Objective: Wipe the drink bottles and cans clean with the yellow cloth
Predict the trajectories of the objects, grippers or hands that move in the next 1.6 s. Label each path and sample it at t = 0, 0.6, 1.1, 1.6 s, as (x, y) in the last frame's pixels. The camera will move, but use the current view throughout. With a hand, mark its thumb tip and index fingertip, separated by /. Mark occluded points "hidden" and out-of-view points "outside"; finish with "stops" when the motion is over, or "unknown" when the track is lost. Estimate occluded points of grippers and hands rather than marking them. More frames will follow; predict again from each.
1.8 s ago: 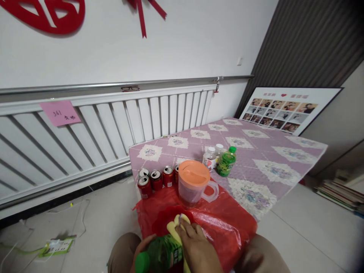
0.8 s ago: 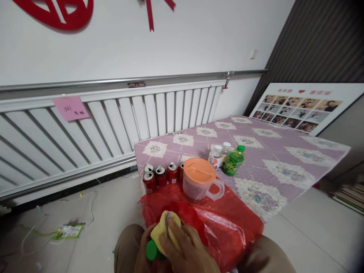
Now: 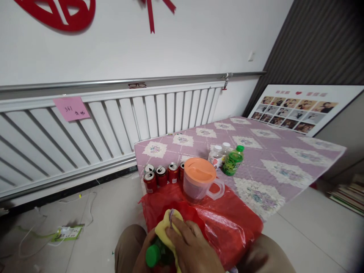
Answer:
green plastic tea bottle: (160, 253) (162, 242) (159, 241) (159, 248)
yellow cloth: (169, 231) (177, 226) (180, 231) (181, 233)
left hand: (166, 260)/(162, 230) (161, 239)/(164, 228) (157, 236)/(163, 230) (161, 261)/(160, 229)
right hand: (179, 247)/(163, 228) (184, 245)/(172, 225) (186, 227)/(185, 216) (180, 242)/(179, 215)

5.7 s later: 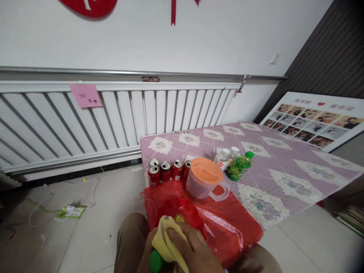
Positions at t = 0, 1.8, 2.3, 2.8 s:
green plastic tea bottle: (162, 259) (168, 245) (167, 243) (163, 251)
yellow cloth: (168, 240) (183, 225) (185, 226) hidden
left hand: (167, 249)/(169, 234) (165, 246)/(168, 236) (165, 256)/(166, 232) (167, 249)/(167, 223)
right hand: (183, 261)/(164, 229) (192, 235)/(181, 215) (191, 234)/(183, 215) unknown

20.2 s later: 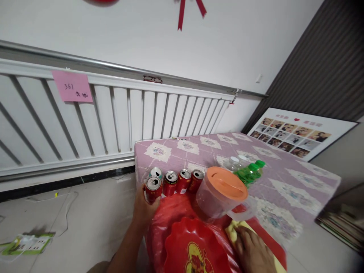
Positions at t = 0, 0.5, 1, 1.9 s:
yellow cloth: (246, 240) (254, 252) (260, 260) (260, 260)
red drink can: (153, 190) (155, 198) (157, 198) (168, 210)
red scalloped plastic bowl: (195, 250) (195, 250) (196, 263) (180, 243)
left hand: (157, 196)/(148, 183) (159, 204)/(151, 189) (162, 205)/(153, 190) (170, 221)/(162, 190)
right hand: (238, 236)/(235, 230) (240, 237)/(235, 230) (224, 262)/(220, 243) (209, 240)/(208, 226)

